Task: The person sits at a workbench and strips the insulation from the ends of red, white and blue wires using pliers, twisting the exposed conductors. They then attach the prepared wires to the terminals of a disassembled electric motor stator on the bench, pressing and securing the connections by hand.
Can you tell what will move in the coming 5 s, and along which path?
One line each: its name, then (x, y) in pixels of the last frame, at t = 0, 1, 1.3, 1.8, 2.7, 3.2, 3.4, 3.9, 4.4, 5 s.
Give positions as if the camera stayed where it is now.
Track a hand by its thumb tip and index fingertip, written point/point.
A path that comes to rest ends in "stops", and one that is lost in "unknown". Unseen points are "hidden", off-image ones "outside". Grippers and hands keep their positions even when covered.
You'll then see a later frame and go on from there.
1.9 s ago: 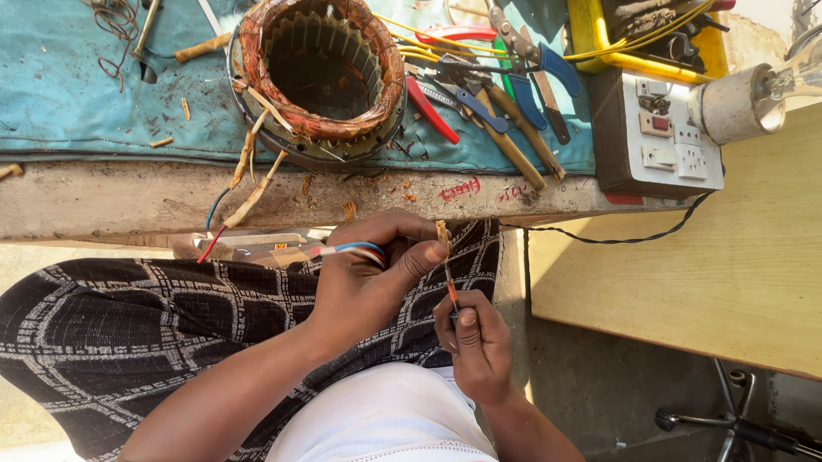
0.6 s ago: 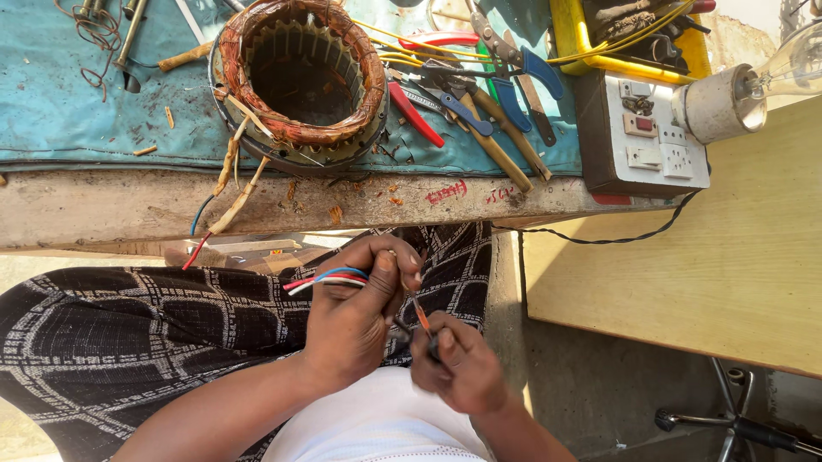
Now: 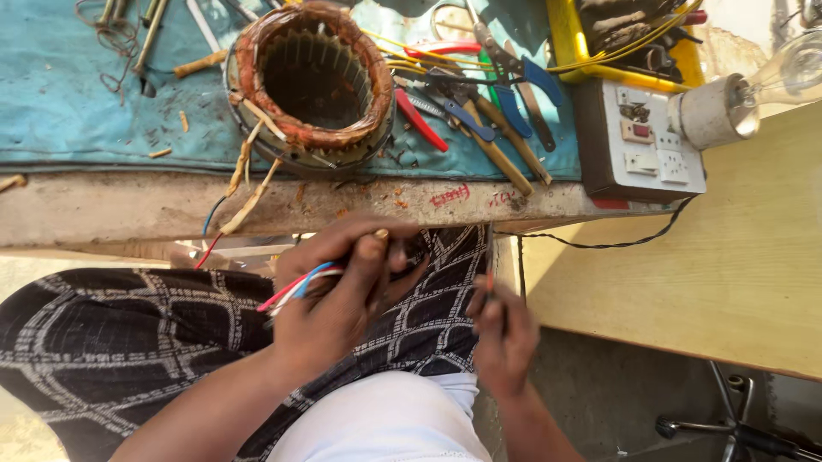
black-handled screwdriver with orange band: (489, 282) (459, 135) (459, 135) (459, 135) (459, 135) (476, 145) (533, 205) (460, 290) stops
black cable with red, white and blue wires: (315, 278) (375, 283) (378, 284) (381, 283) (362, 249) (340, 233) (333, 227) (330, 227) (337, 235) (356, 253)
short beige insulating sleeve: (381, 235) (436, 252) (439, 256) (444, 262) (413, 237) (390, 214) (387, 209) (384, 209) (384, 207) (400, 215)
left hand: (382, 249)/(409, 237) (433, 264)/(440, 249) (434, 266)/(440, 255) (439, 273)/(444, 264) (400, 224)/(421, 232) (369, 196)/(394, 210) (364, 193)/(393, 204) (359, 191)/(388, 198) (369, 198)/(390, 205) (399, 219)/(415, 222)
right hand: (485, 303)/(477, 286) (447, 253)/(476, 223) (442, 256)/(470, 246) (447, 264)/(481, 248) (514, 181)/(529, 177) (495, 175)/(506, 154) (548, 233)/(587, 235) (510, 330)/(547, 339) (508, 328)/(542, 339) (499, 329)/(531, 338)

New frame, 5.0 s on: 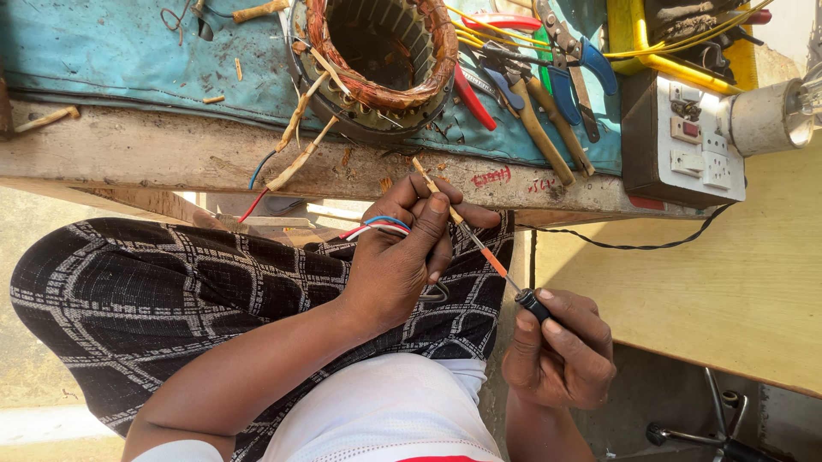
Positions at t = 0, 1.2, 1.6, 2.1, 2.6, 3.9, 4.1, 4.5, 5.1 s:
black-handled screwdriver with orange band: (498, 267) (496, 119) stops
black cable with red, white and blue wires: (389, 226) (424, 250) (419, 252) (420, 247) (403, 235) (421, 221) (436, 225) (454, 224) (443, 220)
short beige insulating sleeve: (437, 191) (485, 229) (500, 221) (488, 226) (500, 231) (504, 244) (479, 218) (525, 223) (516, 212)
left hand: (435, 195)/(451, 200) (481, 239)/(482, 232) (481, 234)/(478, 235) (471, 222)/(467, 236) (459, 211)/(474, 210) (444, 261)/(472, 174) (460, 266)/(481, 171) (473, 238)/(484, 207) (469, 222)/(468, 211)
right hand: (526, 316)/(559, 327) (505, 217)/(507, 208) (523, 217)/(516, 211) (517, 218)/(494, 227) (513, 227)/(513, 222) (504, 235)/(530, 217) (445, 246)/(468, 224) (481, 222)/(498, 207) (529, 211)/(527, 192)

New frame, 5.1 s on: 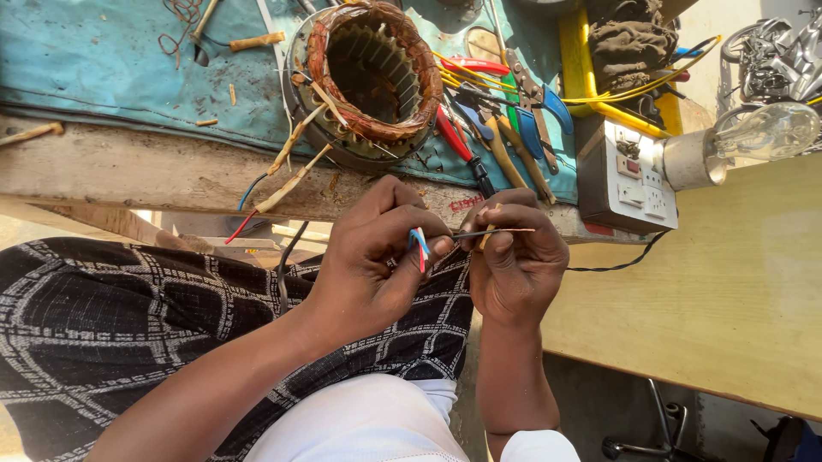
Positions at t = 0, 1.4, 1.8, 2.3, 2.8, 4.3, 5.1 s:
black cable with red, white and blue wires: (420, 244) (427, 295) (424, 300) (416, 277) (405, 277) (284, 288) (297, 185)
short beige insulating sleeve: (487, 237) (506, 270) (481, 273) (483, 285) (475, 269) hidden (337, 184)
left hand: (445, 246)/(444, 236) (445, 285)/(453, 260) (453, 285)/(457, 267) (465, 299)/(458, 268) (452, 279)/(458, 269) (359, 271)/(367, 272) (384, 162)/(376, 158)
right hand: (499, 237)/(497, 220) (501, 283)/(522, 267) (472, 276)/(492, 259) (472, 310)/(483, 260) (499, 270)/(502, 256) (499, 158)/(507, 157) (458, 180)/(474, 170)

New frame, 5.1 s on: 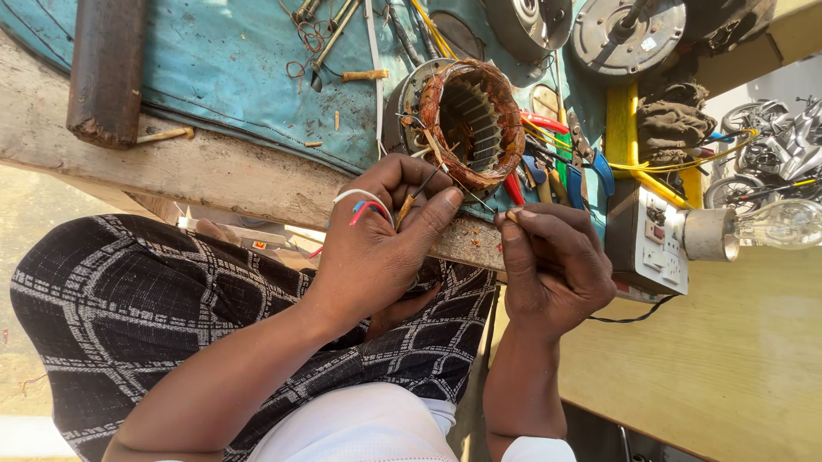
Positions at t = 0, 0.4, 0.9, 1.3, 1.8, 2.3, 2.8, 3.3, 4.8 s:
black cable with red, white and blue wires: (367, 205) (362, 215) (337, 213) (347, 220) (381, 241) (396, 235) (399, 239) (402, 240) (404, 231)
short beige insulating sleeve: (405, 210) (402, 214) hidden hidden hidden (415, 232) (421, 231) (425, 233) (427, 226)
left hand: (454, 199)/(444, 192) (451, 199)/(442, 197) (408, 185)/(418, 182) (415, 203)/(427, 189) (442, 217)/(434, 227) (449, 206)/(444, 210) (453, 210)/(451, 210) (455, 209)/(462, 197) (462, 200)/(478, 189)
right hand: (512, 224)/(531, 218) (510, 226)/(522, 219) (517, 228)/(526, 221) (529, 236)/(533, 219) (592, 180)/(616, 166) (486, 204)/(503, 201) (480, 197)/(491, 197) (484, 199)/(489, 199) (495, 191)/(497, 191)

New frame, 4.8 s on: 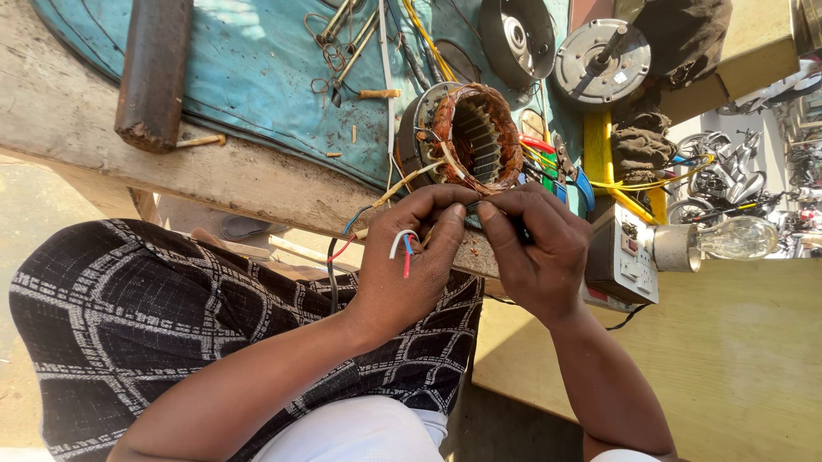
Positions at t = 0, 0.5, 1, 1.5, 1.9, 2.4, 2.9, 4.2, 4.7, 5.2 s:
right hand: (491, 204)/(492, 204) (489, 208)/(509, 192) (487, 213)/(495, 204) (490, 212)/(496, 197) (489, 211)/(488, 210) (487, 210)/(492, 199) (487, 211)/(501, 195) (485, 211)/(496, 196) (485, 216)/(500, 200) (488, 214)/(498, 203)

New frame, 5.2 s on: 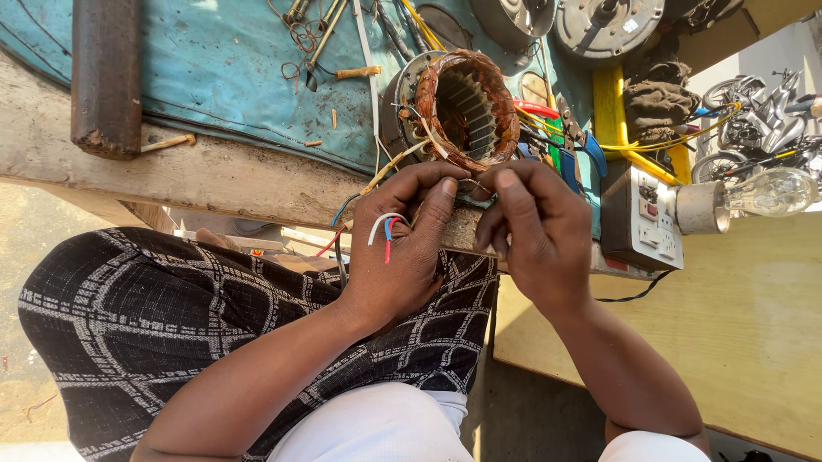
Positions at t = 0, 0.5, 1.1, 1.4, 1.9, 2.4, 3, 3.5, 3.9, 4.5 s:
black cable with red, white and blue wires: (388, 226) (391, 227) (385, 228) (380, 227) (366, 227) (349, 225) (365, 221) (365, 225) (367, 227) (379, 230)
pliers with tan-yellow handles: (548, 170) (548, 170) (548, 170) (548, 176) (548, 183) (549, 183) (608, 236) (546, 238) (542, 229) (536, 245)
left hand: (453, 188)/(464, 179) (455, 189)/(464, 180) (452, 190)/(464, 182) (455, 192)/(459, 186) (445, 191)/(450, 182) (430, 187)/(433, 183) (444, 187)/(447, 181) (445, 189)/(449, 184) stops
right hand: (486, 189)/(496, 176) (480, 187)/(488, 182) (478, 189)/(488, 177) (473, 185)/(483, 181) (551, 212)/(565, 199) (559, 232)/(569, 222) (604, 308)/(604, 293) (563, 264)/(567, 261) (560, 256)/(562, 251) (564, 274)/(554, 249)

